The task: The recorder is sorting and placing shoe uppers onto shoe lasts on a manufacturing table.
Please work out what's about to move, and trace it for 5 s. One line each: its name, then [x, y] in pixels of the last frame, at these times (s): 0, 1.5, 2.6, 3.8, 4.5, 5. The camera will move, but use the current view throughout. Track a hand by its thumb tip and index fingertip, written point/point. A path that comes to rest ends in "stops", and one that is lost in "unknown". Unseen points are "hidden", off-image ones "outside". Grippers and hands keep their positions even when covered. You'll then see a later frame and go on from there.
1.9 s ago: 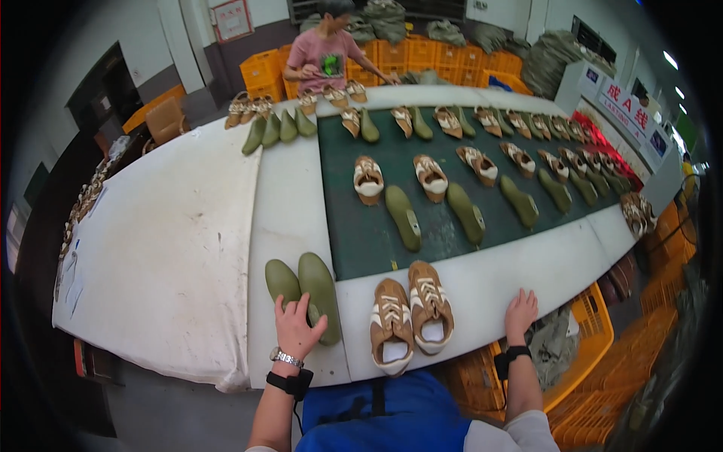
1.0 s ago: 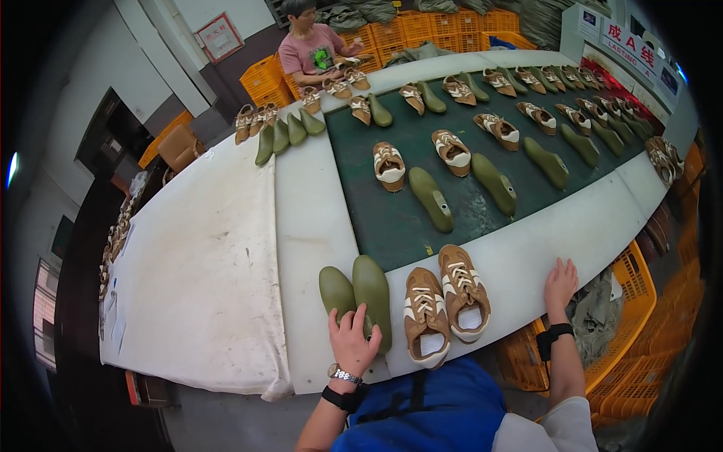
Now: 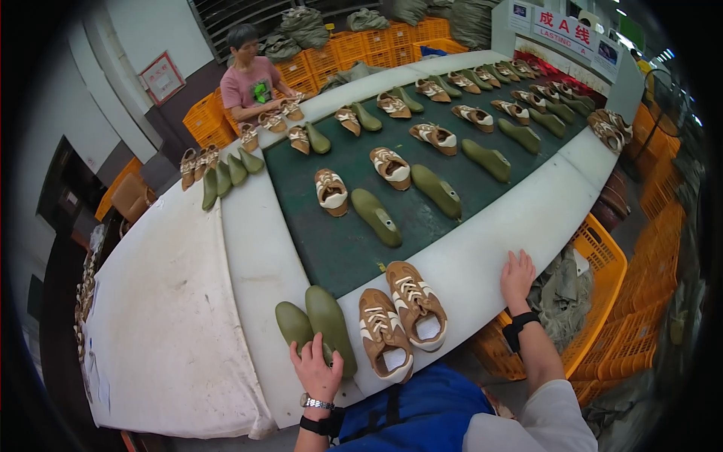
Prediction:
green plastic shoe last: [330, 327] [330, 327] [330, 327] [330, 327] [331, 327] [327, 253]
left hand: [334, 353]/[321, 335] [337, 352]/[297, 334] [319, 357]/[300, 333] [306, 332]/[262, 319] [353, 358]/[339, 342] [334, 278]/[334, 265]

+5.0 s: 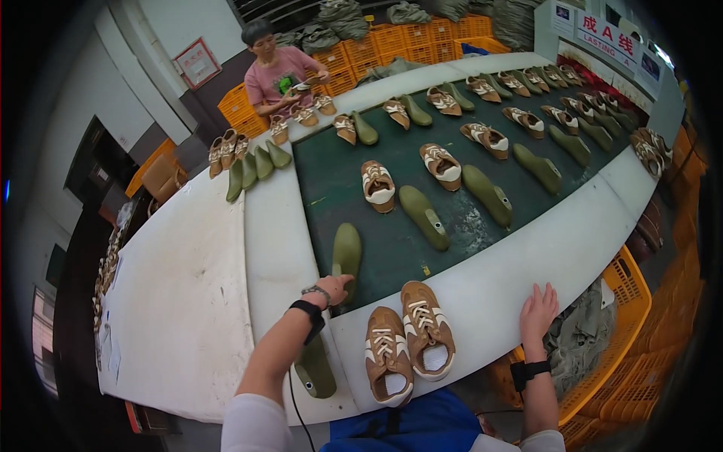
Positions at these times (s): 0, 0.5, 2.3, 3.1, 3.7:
green plastic shoe last: [346, 260] [341, 244] [354, 243] stops
brown and white shoe upper: [387, 355] [387, 355] [380, 362] [315, 214] [319, 208]
left hand: [350, 287]/[352, 273] [360, 285]/[355, 268] [385, 413]/[383, 396] [326, 232]/[320, 223] [370, 255]/[363, 241]

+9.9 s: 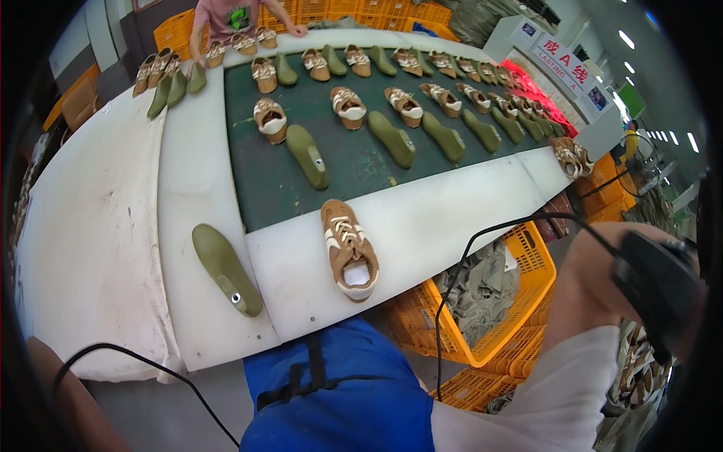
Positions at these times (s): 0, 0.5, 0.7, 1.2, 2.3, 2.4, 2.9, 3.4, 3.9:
green plastic shoe last: [227, 269] [227, 269] [227, 269] [227, 269] [247, 182] stops
brown and white shoe upper: [350, 249] [350, 249] [350, 249] [350, 249] [350, 249] [350, 249] [350, 249] [317, 255] [215, 280]
right hand: [570, 112]/[568, 81] [596, 113]/[584, 72] [615, 135]/[599, 90] [317, 326]/[294, 303] [249, 201]/[253, 176] [246, 202]/[249, 176] [256, 227]/[247, 204] [314, 307]/[317, 293] [258, 361]/[257, 342]

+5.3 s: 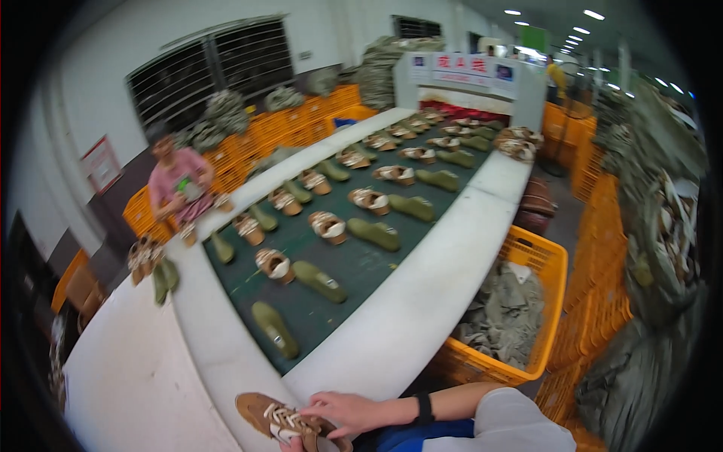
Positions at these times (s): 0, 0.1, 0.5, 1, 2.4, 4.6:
brown and white shoe upper: [287, 423] [285, 420] [290, 396] [296, 405] [255, 318] [214, 306]
left hand: [295, 432]/[298, 421] [297, 432]/[301, 420] [320, 432]/[273, 413] [297, 425]/[271, 410] outside outside
right hand: [323, 428]/[307, 412] [321, 428]/[301, 414] [321, 409]/[302, 393] [320, 410]/[302, 392] [278, 324]/[275, 306] [608, 396]/[590, 418]

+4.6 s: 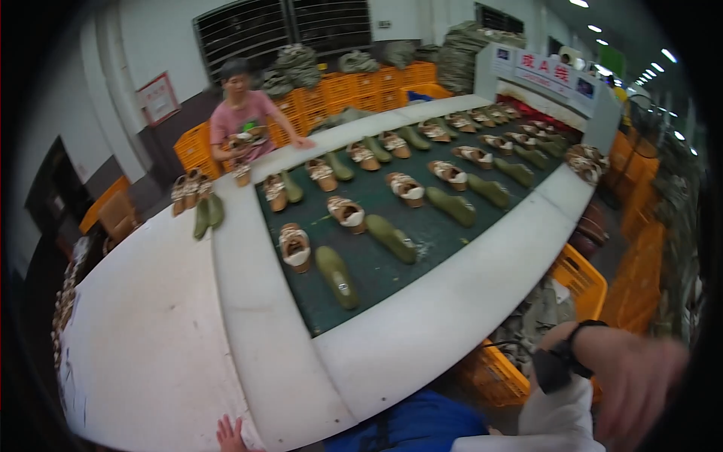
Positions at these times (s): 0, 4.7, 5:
left hand: outside/[236, 418] [195, 428]/[185, 429] [195, 430]/[185, 431]

